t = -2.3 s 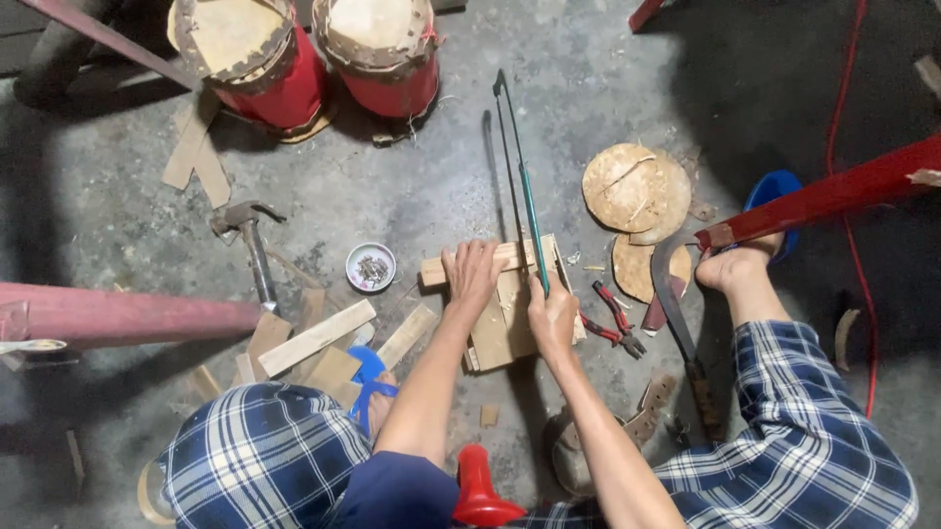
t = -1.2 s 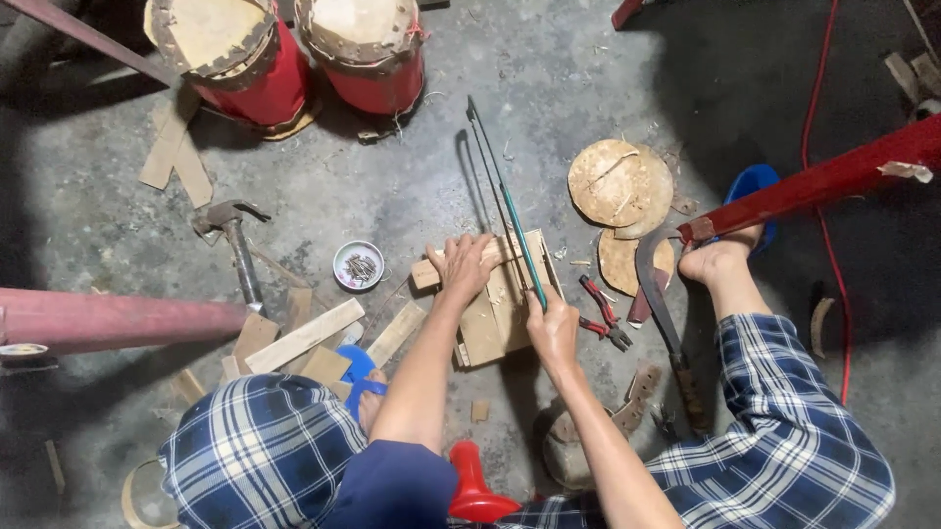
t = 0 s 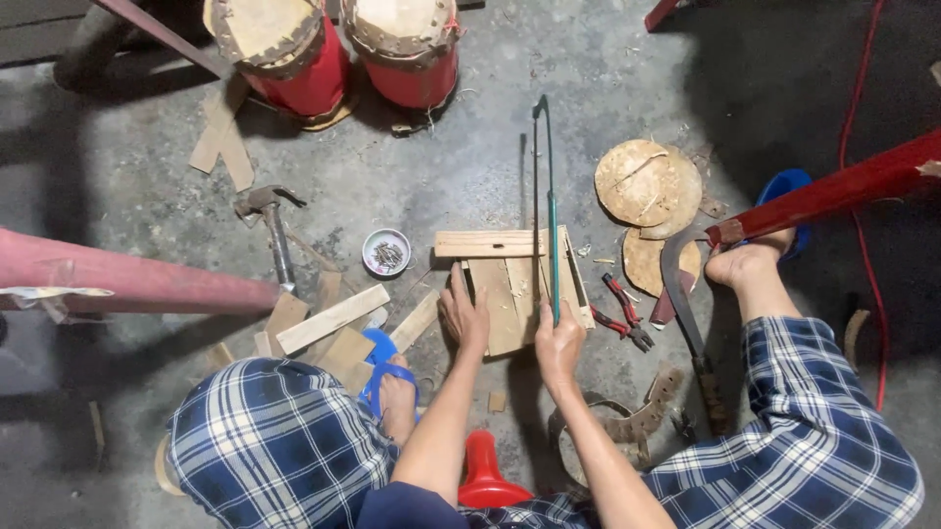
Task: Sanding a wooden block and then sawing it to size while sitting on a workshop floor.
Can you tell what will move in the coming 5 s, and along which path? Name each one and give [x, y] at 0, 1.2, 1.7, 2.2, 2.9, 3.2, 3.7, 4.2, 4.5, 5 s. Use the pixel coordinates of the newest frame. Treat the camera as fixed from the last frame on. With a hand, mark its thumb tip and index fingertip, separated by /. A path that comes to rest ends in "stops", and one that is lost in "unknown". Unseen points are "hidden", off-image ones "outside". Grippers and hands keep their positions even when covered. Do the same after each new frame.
green-framed hacksaw: [551, 210] [542, 201] [534, 179] [539, 209] [538, 184] [536, 163] [542, 190] [539, 204] [538, 186] [542, 207]
left hand: [483, 289]/[456, 266] [517, 251]/[508, 223] stops
right hand: [545, 305]/[541, 306] [543, 297]/[538, 297] [538, 273]/[535, 277] [538, 303]/[537, 306] [539, 277]/[537, 280] [537, 256]/[535, 262] [541, 287]/[538, 294] [538, 302]/[536, 306] [537, 281]/[537, 286] [541, 305]/[539, 307]

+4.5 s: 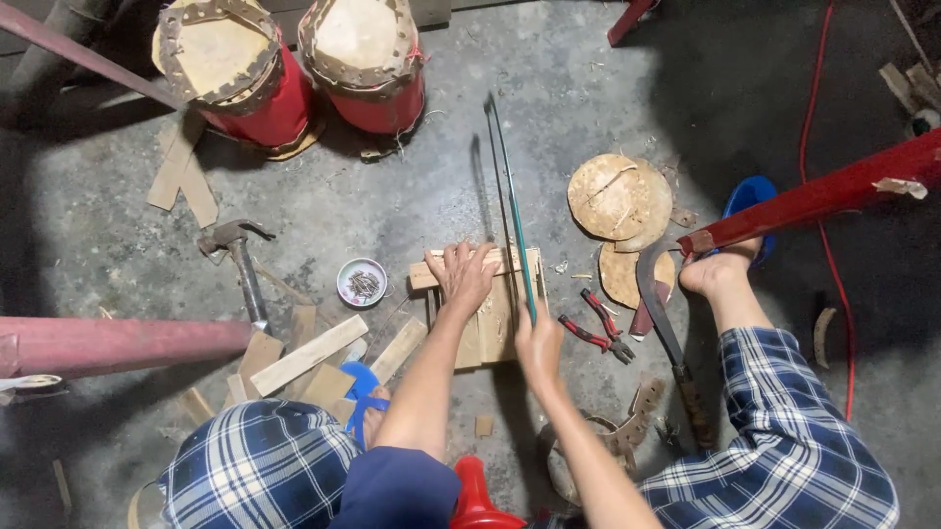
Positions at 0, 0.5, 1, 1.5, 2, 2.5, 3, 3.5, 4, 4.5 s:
green-framed hacksaw: [515, 209] [520, 228] [510, 196] [511, 187] [518, 218] [519, 221] [513, 189] [498, 193] [522, 191] [506, 200]
right hand: [520, 304]/[521, 308] [526, 328]/[525, 330] [519, 291]/[519, 292] [517, 283]/[516, 284] [524, 316]/[522, 321] [523, 317]/[522, 325] [517, 285]/[516, 290] [517, 292]/[514, 293] [530, 289]/[526, 292] [520, 298]/[516, 297]

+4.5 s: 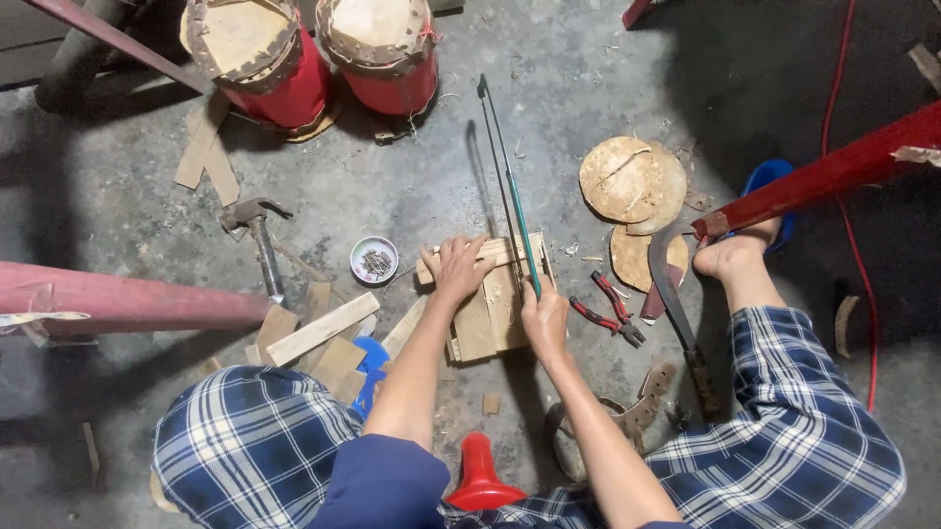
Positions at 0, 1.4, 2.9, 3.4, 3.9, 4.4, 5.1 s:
green-framed hacksaw: [513, 187] [505, 179] [526, 215] [515, 216] [522, 221] [523, 215] [500, 193]
right hand: [526, 284]/[522, 283] [520, 275]/[519, 278] [529, 313]/[524, 312] [531, 322]/[525, 320] [534, 321]/[529, 319] [530, 312]/[527, 312] [516, 286]/[513, 288]

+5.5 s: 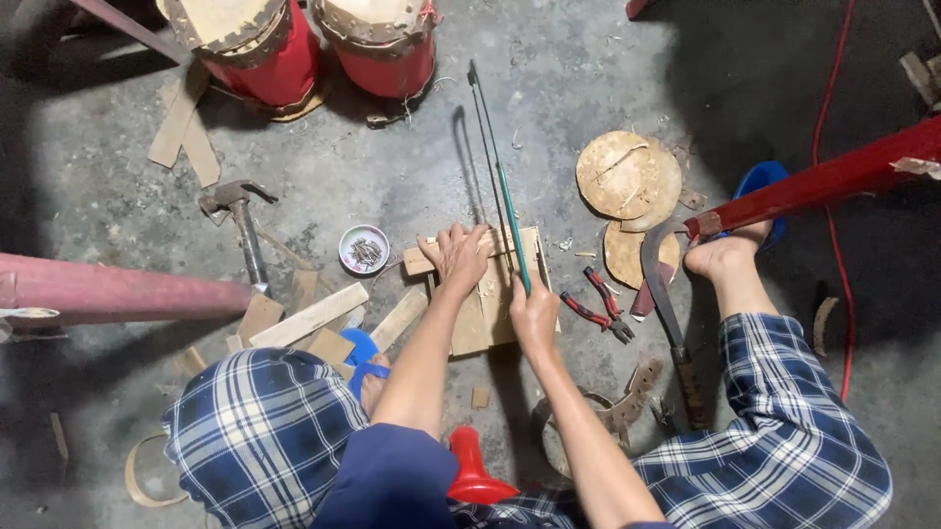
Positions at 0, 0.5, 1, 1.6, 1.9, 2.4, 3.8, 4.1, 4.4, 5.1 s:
green-framed hacksaw: [501, 179] [510, 201] [509, 196] [505, 182] [502, 165] [505, 175] [510, 181] [514, 201] [510, 183] [504, 170]
right hand: [515, 274]/[512, 277] [520, 301]/[518, 302] [518, 292]/[518, 296] [516, 279]/[515, 279] [517, 264]/[514, 267] [514, 271]/[513, 275] [519, 276]/[519, 279] [522, 294]/[519, 297] [520, 281]/[518, 285] [516, 264]/[514, 268]

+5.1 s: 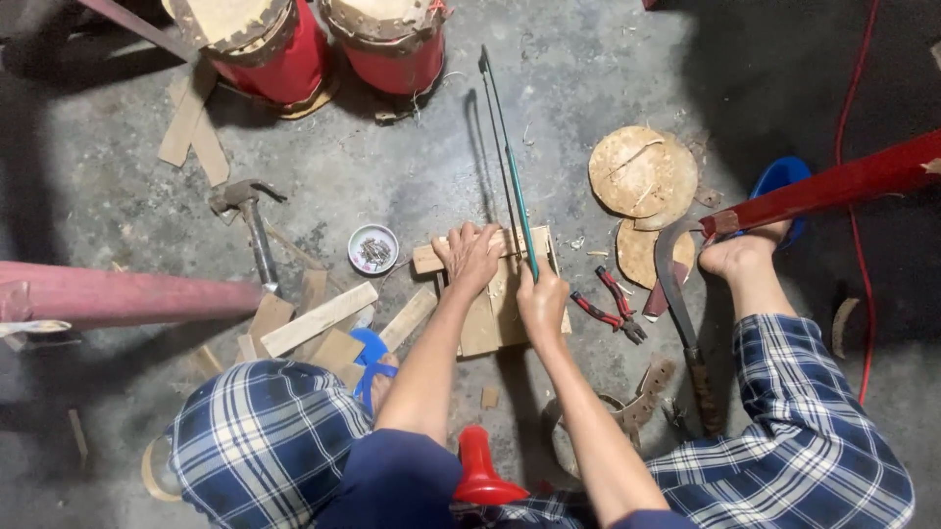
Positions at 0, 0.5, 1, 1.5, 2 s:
green-framed hacksaw: [512, 165] [517, 169] [526, 185] [522, 185] [531, 180]
right hand: [524, 262]/[522, 266] [525, 269]/[523, 270] [532, 285]/[527, 293] [529, 284]/[525, 289] [531, 284]/[528, 284]

